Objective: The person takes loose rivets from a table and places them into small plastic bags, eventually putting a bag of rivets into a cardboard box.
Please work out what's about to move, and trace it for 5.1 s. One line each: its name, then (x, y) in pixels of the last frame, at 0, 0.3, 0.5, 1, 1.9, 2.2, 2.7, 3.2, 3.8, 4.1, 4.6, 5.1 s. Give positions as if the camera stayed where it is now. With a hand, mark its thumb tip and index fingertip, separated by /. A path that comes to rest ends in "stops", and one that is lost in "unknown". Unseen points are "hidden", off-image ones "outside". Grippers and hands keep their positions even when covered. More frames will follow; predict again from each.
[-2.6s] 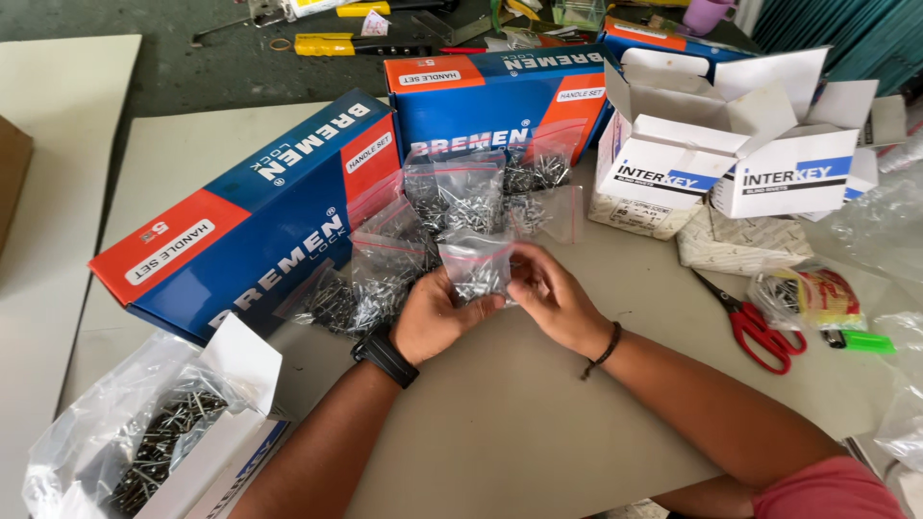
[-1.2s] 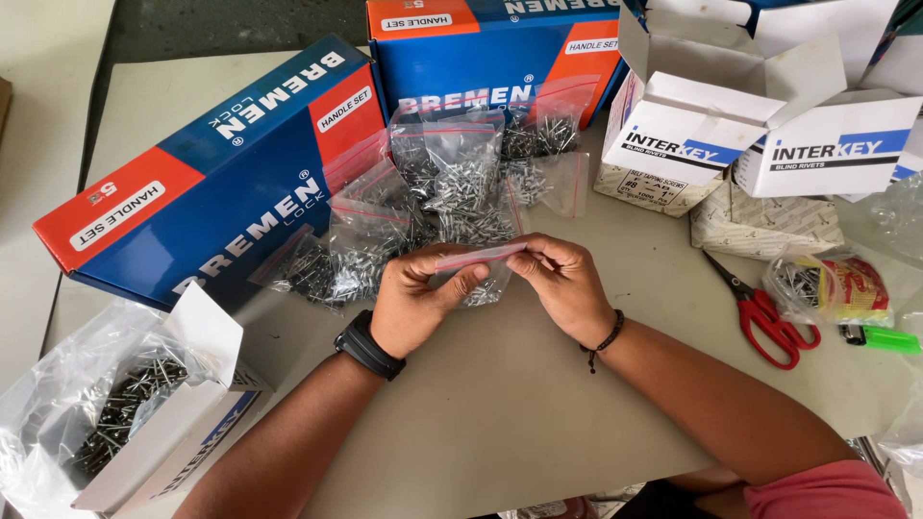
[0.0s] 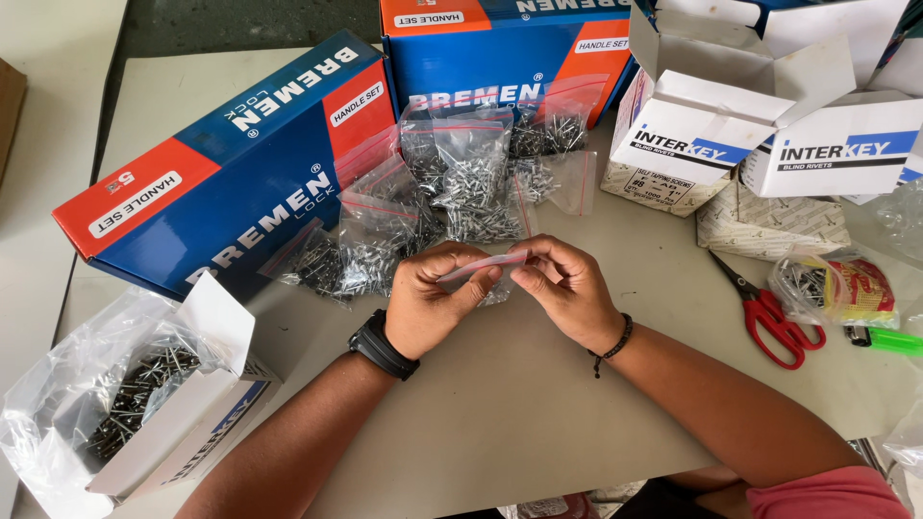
small zip bag of rivets: (487, 277) (491, 278) (491, 278) (494, 283) (512, 271) (514, 268) (526, 280) (518, 282) (523, 282) (521, 282) (529, 282) (530, 285)
left hand: (499, 272)/(499, 270) (500, 272)/(498, 268) (500, 274)/(498, 266) (504, 281)/(503, 275) (490, 262)/(488, 252) (485, 261)/(482, 251) (501, 276)/(497, 267) (501, 275)/(499, 273) stops
right hand: (511, 270)/(506, 257) (515, 265)/(511, 258) (515, 266)/(511, 258) (517, 272)/(518, 266) (546, 243)/(544, 242) (548, 241)/(549, 240) (513, 271)/(510, 262) (512, 273)/(510, 266) stops

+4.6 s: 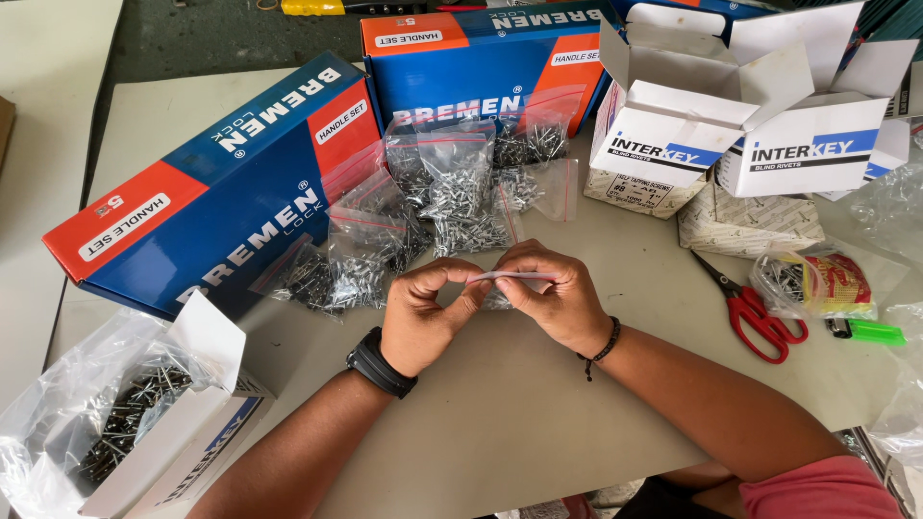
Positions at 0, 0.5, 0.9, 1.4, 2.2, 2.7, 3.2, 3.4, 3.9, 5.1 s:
small zip bag of rivets: (503, 287) (504, 290) (483, 284) (489, 288) (498, 285) (532, 259) (439, 252) (461, 289) stops
white Interkey blind rivets box: (803, 144) (803, 144) (803, 144) (803, 144) (803, 144) (803, 144) (803, 144) (814, 148) outside (569, 246)
left hand: (487, 285)/(486, 282) (489, 286)/(487, 281) (465, 267)/(463, 266) (473, 280)/(471, 272) (473, 270)/(467, 270) (504, 305)/(427, 198) (423, 239)/(378, 170) (420, 249)/(391, 178) (510, 272)/(467, 178) (580, 310)/(513, 226)
right hand: (499, 281)/(496, 278) (498, 283)/(497, 278) (512, 259)/(512, 253) (510, 272)/(503, 260) (523, 248)/(520, 249) (555, 215)/(542, 216) (803, 146)/(883, 97) (817, 143)/(862, 80) outside (619, 267)/(610, 208)

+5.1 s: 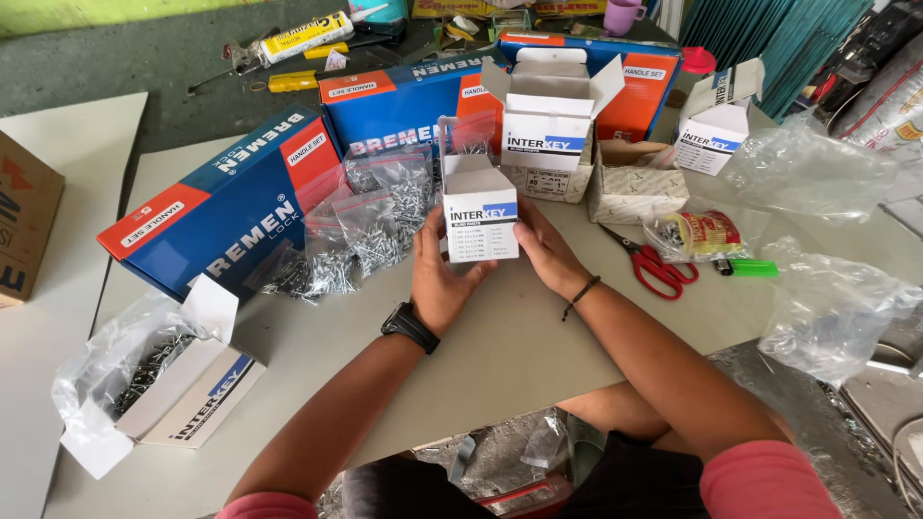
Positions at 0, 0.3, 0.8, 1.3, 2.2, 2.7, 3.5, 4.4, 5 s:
white Interkey blind rivets box: (480, 216) (485, 213) (486, 216) (472, 226) (481, 251) (487, 246) (481, 261) (486, 256) (488, 254)
left hand: (495, 262)/(436, 205) (490, 261)/(441, 207) (487, 265)/(445, 212) (453, 226)/(437, 204) (415, 209)/(404, 213) (455, 194)/(450, 210) (445, 262)/(460, 258) (497, 308)/(459, 266) (490, 301)/(452, 229)
right hand: (512, 221)/(506, 185) (520, 218)/(512, 190) (530, 226)/(518, 189) (492, 269)/(506, 207) (486, 297)/(483, 256) (484, 302)/(464, 269) (505, 272)/(478, 251) (492, 340)/(494, 275) (518, 240)/(524, 218)

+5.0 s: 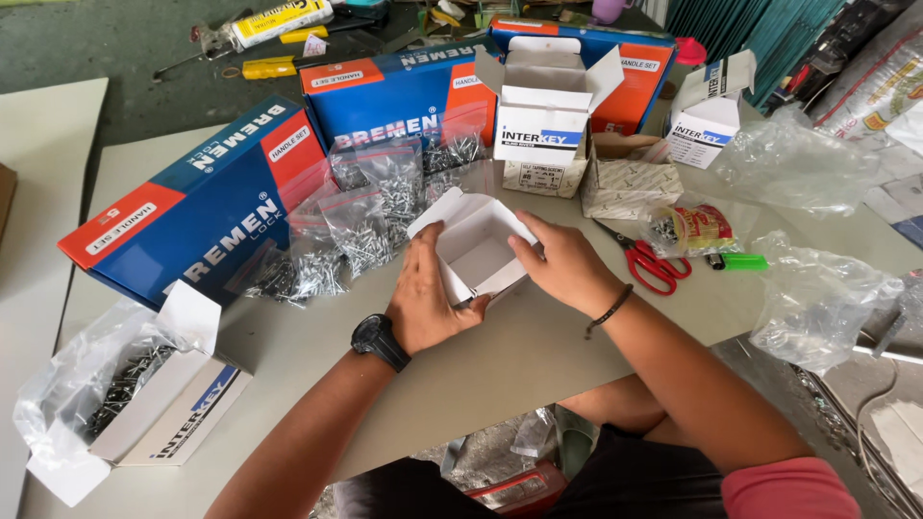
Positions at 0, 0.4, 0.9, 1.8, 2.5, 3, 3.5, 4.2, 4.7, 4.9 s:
small zip bag of rivets: (358, 228) (358, 228) (358, 228) (358, 228) (347, 219) (462, 172) (446, 222) (452, 234) stops
white Interkey blind rivets box: (483, 252) (479, 252) (482, 237) (480, 227) (464, 235) (468, 225) (462, 219) (471, 223) stops
left hand: (487, 302)/(446, 228) (510, 304)/(437, 219) (482, 284)/(448, 198) (476, 276)/(446, 196) (476, 274)/(442, 194) (466, 269)/(426, 185) (469, 264)/(425, 182) (474, 269)/(435, 195) stops
right hand: (514, 237)/(519, 213) (522, 238)/(515, 211) (508, 303)/(494, 243) (524, 228)/(536, 186) (344, 208)/(350, 197) (496, 152)/(500, 141) (481, 209)/(476, 191) (456, 238)/(446, 215) (454, 238)/(459, 243) (465, 230)/(453, 219)

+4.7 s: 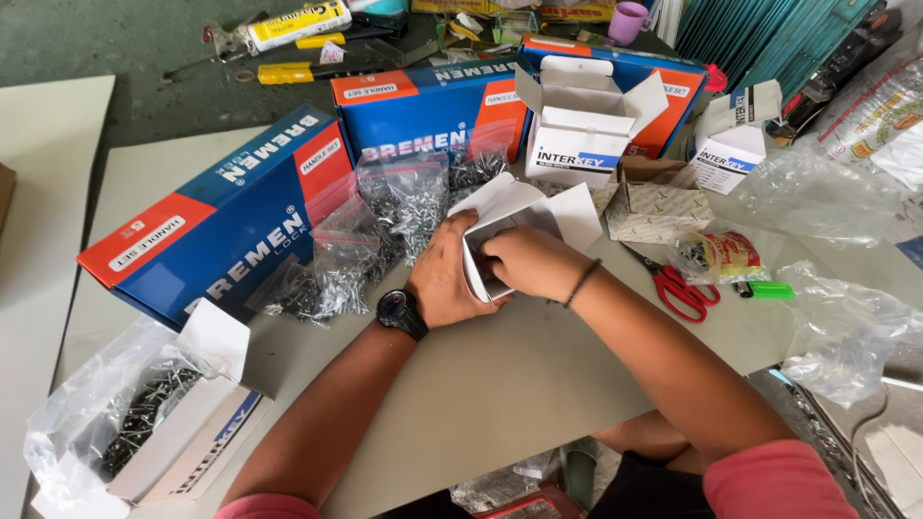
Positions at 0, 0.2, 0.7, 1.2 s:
right hand: (488, 260)/(492, 265) (500, 252)/(486, 241) (508, 264)/(506, 248) (500, 290)/(493, 236)

